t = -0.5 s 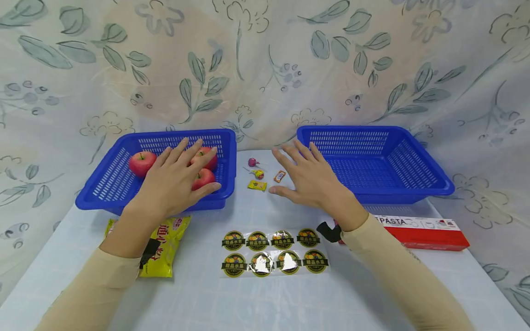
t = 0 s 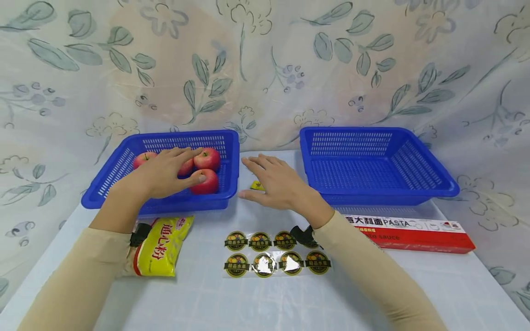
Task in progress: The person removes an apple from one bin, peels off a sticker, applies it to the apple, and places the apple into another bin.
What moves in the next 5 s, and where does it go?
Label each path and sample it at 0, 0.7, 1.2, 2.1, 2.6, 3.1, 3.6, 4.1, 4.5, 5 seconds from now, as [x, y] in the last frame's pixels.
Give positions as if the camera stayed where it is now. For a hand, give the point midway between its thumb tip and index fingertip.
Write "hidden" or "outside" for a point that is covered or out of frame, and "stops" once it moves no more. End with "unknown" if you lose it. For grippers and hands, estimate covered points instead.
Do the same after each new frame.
red apple: [205, 182] [205, 182] [205, 182] [208, 182] [205, 165] [231, 164] [259, 178] [272, 191] [273, 198] [273, 197]
left hand: [204, 164] [201, 169] [202, 168] [212, 181] [208, 164] [232, 166] [261, 180] [271, 194] [269, 197] [251, 221]
right hand: [242, 176] [229, 175] [231, 176] [233, 176] [236, 173] [257, 169] [272, 182] [281, 193] stops

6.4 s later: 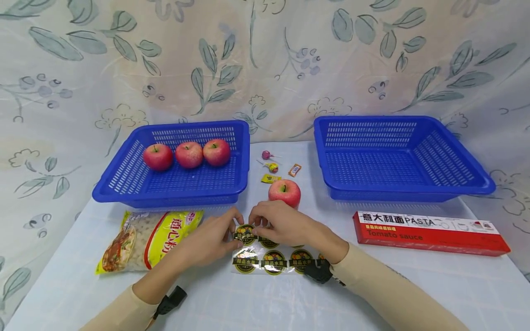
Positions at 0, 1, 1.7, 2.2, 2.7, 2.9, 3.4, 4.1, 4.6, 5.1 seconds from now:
round black and gold sticker: [245, 234] [253, 230] [283, 214] [287, 208] stops
left hand: [244, 236] [247, 240] [273, 217] [277, 208] [278, 206] [280, 203] [280, 205] [280, 207] [279, 206] [270, 207]
right hand: [253, 231] [260, 223] [291, 212] [296, 205] [295, 201] [294, 199] [294, 198] [290, 196] stops

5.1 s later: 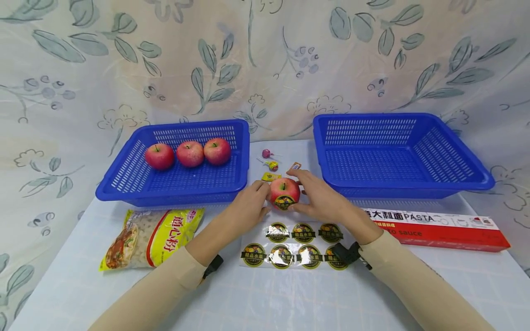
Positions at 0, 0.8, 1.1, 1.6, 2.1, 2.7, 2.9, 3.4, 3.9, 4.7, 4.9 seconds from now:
red apple: [284, 193] [306, 184] [333, 154] [342, 131] [344, 139] [338, 145] stops
round black and gold sticker: [284, 202] [308, 194] [338, 163] [346, 136] [346, 144] [340, 149] stops
left hand: [270, 204] [284, 193] [307, 173] [330, 161] [331, 164] [330, 164] [325, 165] [286, 167] [243, 149] [215, 140] [216, 145]
right hand: [289, 191] [311, 183] [338, 153] [346, 129] [347, 136] [343, 145] [341, 145] [327, 139] [293, 162] [248, 175] [247, 176]

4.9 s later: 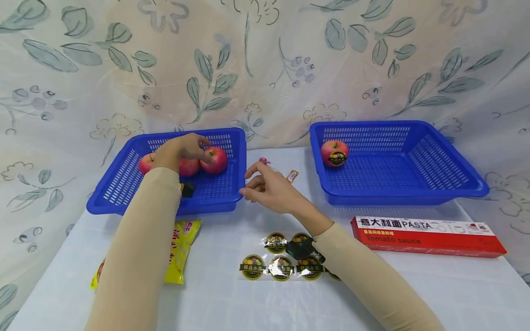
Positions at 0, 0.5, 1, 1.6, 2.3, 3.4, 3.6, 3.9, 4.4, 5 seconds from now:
red apple: [214, 160] [216, 160] [222, 151] [254, 181] [283, 197] [286, 207] stops
left hand: [212, 154] [214, 155] [222, 150] [254, 179] [283, 195] [267, 236] [266, 244] [268, 244] [270, 248] [265, 250]
right hand: [245, 185] [246, 186] [254, 185] [275, 188] [291, 198] [297, 206] [298, 209] [294, 223] [282, 243] [287, 238]

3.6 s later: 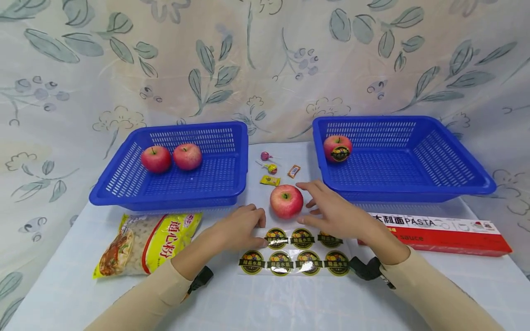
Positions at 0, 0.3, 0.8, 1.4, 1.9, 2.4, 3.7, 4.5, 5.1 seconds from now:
clear sticker sheet: [292, 250] [292, 250] [294, 255] [289, 260] stops
round black and gold sticker: [277, 238] [277, 238] [277, 241] [280, 237] [285, 222] [287, 216] [287, 211] stops
left hand: [266, 238] [267, 237] [268, 242] [264, 244] [279, 227] [280, 218] [277, 211] stops
right hand: [298, 204] [294, 218] [281, 237] [286, 232] [292, 219] [297, 213] [294, 202] [290, 201] [288, 203]

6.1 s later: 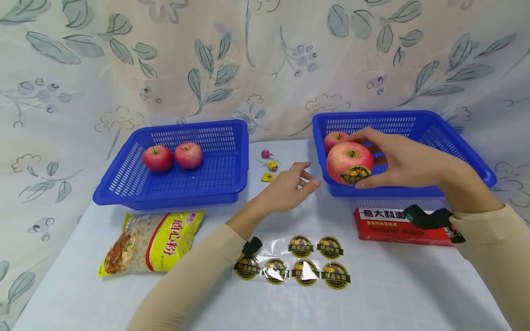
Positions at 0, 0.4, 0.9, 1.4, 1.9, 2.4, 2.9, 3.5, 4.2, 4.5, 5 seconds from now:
red apple: [349, 164] [365, 128] [370, 134] [369, 144] stops
red apple: [188, 155] [188, 155] [188, 155] [188, 155] [188, 155] [188, 155] [188, 155] [188, 155] [194, 154] [195, 146] [221, 147]
round black and gold sticker: [355, 175] [368, 136] [373, 139] [372, 149] [376, 150] stops
left hand: [318, 173] [332, 170] [331, 170] [330, 170] [298, 167] [245, 145] [220, 130] [195, 145] [196, 151] [198, 144] [224, 148]
right hand: [352, 165] [368, 129] [376, 133] [376, 143] [356, 131] [307, 165] [260, 187] [246, 184] [247, 185] [246, 185] [258, 172]

